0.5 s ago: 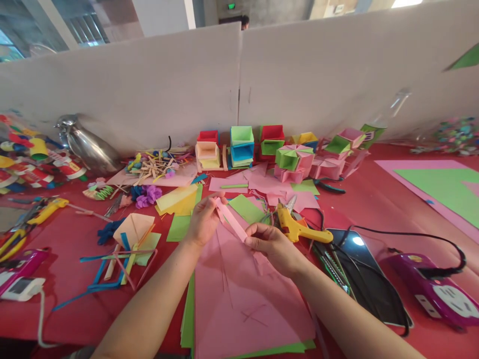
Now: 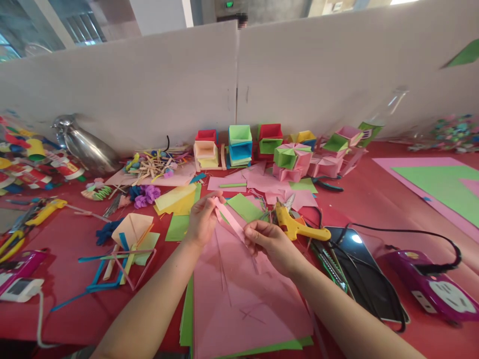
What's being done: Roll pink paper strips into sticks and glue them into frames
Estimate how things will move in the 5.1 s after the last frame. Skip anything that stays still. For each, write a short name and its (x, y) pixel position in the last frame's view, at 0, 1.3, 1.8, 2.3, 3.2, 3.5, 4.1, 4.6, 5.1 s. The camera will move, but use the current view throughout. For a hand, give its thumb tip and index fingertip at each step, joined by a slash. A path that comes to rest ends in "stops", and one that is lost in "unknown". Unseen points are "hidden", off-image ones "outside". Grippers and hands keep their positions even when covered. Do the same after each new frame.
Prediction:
pink paper strip folded into a triangle: (231, 219) (233, 241) (232, 256) (234, 257) (233, 233) (207, 225) (214, 237) (221, 250) (221, 250)
yellow hot glue gun: (292, 225) (292, 225) (292, 225) (292, 225) (290, 220) (287, 222) (271, 244) (252, 249) (254, 247)
left hand: (212, 198)/(218, 194) (233, 239)/(235, 230) (229, 260)/(232, 238) (234, 265)/(234, 230) (233, 220)/(242, 211) (207, 206)/(222, 199) (220, 221)/(224, 216) (228, 225)/(234, 221) (227, 225)/(233, 227)
right hand: (246, 229)/(247, 238) (239, 244)/(231, 238) (242, 248)/(232, 245) (245, 252)/(230, 247) (286, 222)/(276, 210) (311, 230)/(293, 219) (260, 242)/(260, 236) (248, 248)/(257, 252) (253, 247)/(260, 251)

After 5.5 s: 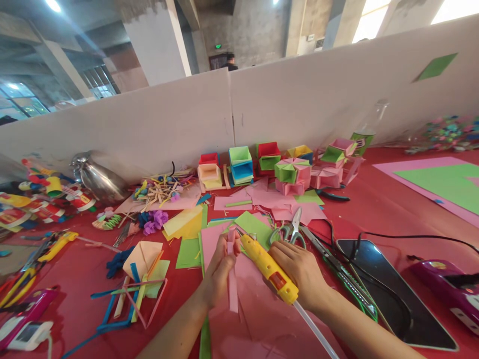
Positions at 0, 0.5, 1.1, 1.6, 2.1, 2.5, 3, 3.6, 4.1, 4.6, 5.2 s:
pink paper strip folded into a triangle: (232, 276) (225, 268) (251, 273) (253, 267) (252, 268) (251, 270) (250, 272) (252, 267) (252, 268) (253, 271) (258, 273)
yellow hot glue gun: (269, 268) (295, 235) (300, 236) stops
left hand: (235, 250)/(240, 249) (226, 249)/(232, 233) (251, 262)/(252, 243) (252, 259)/(252, 267) (252, 257)/(252, 270) (253, 256)/(249, 266) (249, 260)/(252, 241) (252, 263)/(254, 242) (258, 272)/(251, 241) (255, 275)/(260, 251) (247, 259)/(258, 254)
right hand: (265, 267)/(273, 270) (310, 239)/(298, 225) (259, 251)/(254, 257) (261, 250)/(251, 246) (260, 255)/(250, 250) (260, 255)/(250, 252) (261, 257)/(250, 256) (259, 265)/(249, 256) (260, 267)/(246, 255) (256, 269)/(242, 260) (257, 262)/(258, 262)

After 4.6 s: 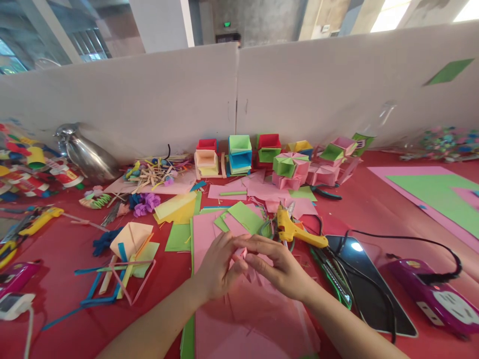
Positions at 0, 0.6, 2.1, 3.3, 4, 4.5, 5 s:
pink paper strip folded into a triangle: (244, 257) (248, 260) (240, 256) (242, 257) (241, 256) (242, 259) (245, 271)
left hand: (245, 262)/(253, 240) (239, 246)/(250, 242) (240, 245)/(240, 248) (242, 249)/(239, 248) (241, 248)/(236, 249) (240, 245)/(235, 249) (241, 251)/(243, 252)
right hand: (247, 256)/(234, 246) (249, 250)/(249, 249) (247, 257)/(245, 255) (246, 258)/(244, 257) (248, 256)/(241, 255) (249, 254)/(241, 254) (246, 254)/(248, 254)

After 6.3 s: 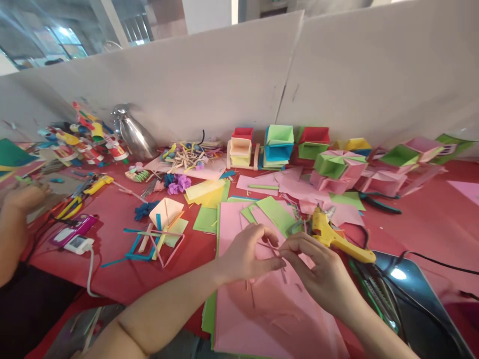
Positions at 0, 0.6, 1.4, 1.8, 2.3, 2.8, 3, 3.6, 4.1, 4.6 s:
pink paper strip folded into a triangle: (278, 259) (281, 261) (213, 263) (192, 259) (177, 269) (183, 262) (184, 260) (177, 241) (171, 244) (167, 241)
left hand: (288, 265)/(279, 245) (285, 262)/(286, 246) (179, 258)/(171, 239) (134, 230)/(137, 226) (146, 236)/(146, 237) (144, 243)/(147, 244) (151, 241)/(154, 244) (164, 223)/(172, 223) (166, 235)/(174, 228) (160, 232)/(168, 225)
right hand: (285, 248)/(285, 258) (289, 246)/(282, 242) (220, 238)/(220, 244) (190, 238)/(193, 243) (193, 241)/(193, 245) (191, 240)/(192, 244) (186, 238)/(189, 239) (166, 228)/(171, 218) (168, 223)/(172, 229) (200, 225)/(204, 218)

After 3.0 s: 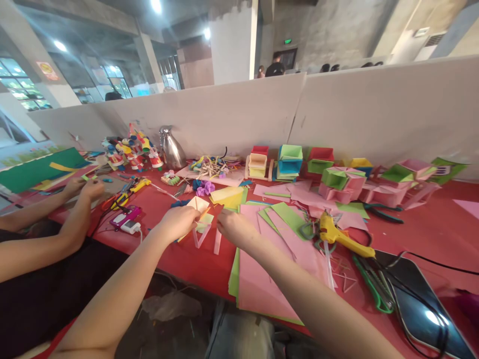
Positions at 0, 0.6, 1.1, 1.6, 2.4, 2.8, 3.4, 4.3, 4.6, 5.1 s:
pink paper strip folded into a triangle: (218, 239) (209, 228) (206, 229) (203, 227) (210, 225) (213, 227) (212, 230) (215, 226) (247, 223) (272, 229)
pink paper triangle frame: (201, 232) (201, 227) (200, 229) (197, 226) (205, 225) (207, 228) (208, 230) (211, 229) (243, 226) (268, 232)
left hand: (195, 222)/(195, 225) (203, 212)/(206, 214) (203, 221)/(208, 218) (199, 218)/(203, 215) (205, 215)/(208, 209) (208, 220)/(213, 211) (207, 221)/(215, 214) (211, 228)/(218, 212) (238, 228)/(253, 215) (257, 239)/(266, 223)
right hand: (220, 223)/(221, 225) (203, 216)/(205, 210) (205, 212)/(207, 217) (228, 217)/(229, 213) (207, 239)/(211, 216) (208, 242)/(210, 217) (207, 245)/(211, 219) (224, 234)/(218, 224) (258, 237)/(251, 224) (285, 242)/(280, 237)

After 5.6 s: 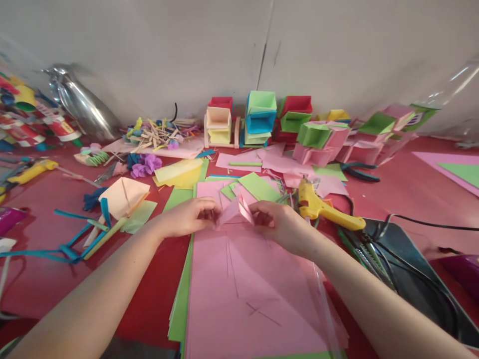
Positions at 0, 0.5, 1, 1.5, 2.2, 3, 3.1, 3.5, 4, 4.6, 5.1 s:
pink paper strip folded into a triangle: (237, 212) (237, 213) (236, 219) (242, 228) (268, 245) (269, 245) (268, 246) (265, 247) (259, 249) (260, 252) (253, 251)
pink paper triangle frame: (233, 214) (233, 215) (227, 217) (232, 215) (252, 234) (248, 242) (246, 243) (251, 243) (246, 246) (244, 243) (237, 248)
left hand: (213, 223)/(221, 225) (214, 224)/(221, 224) (212, 229)/(219, 223) (230, 240)/(224, 235) (234, 226)/(239, 220) (239, 225)/(247, 223) (239, 225)/(245, 225) (239, 224)/(244, 225) (238, 226)/(242, 231) (238, 225)/(237, 230) (240, 225)/(245, 222)

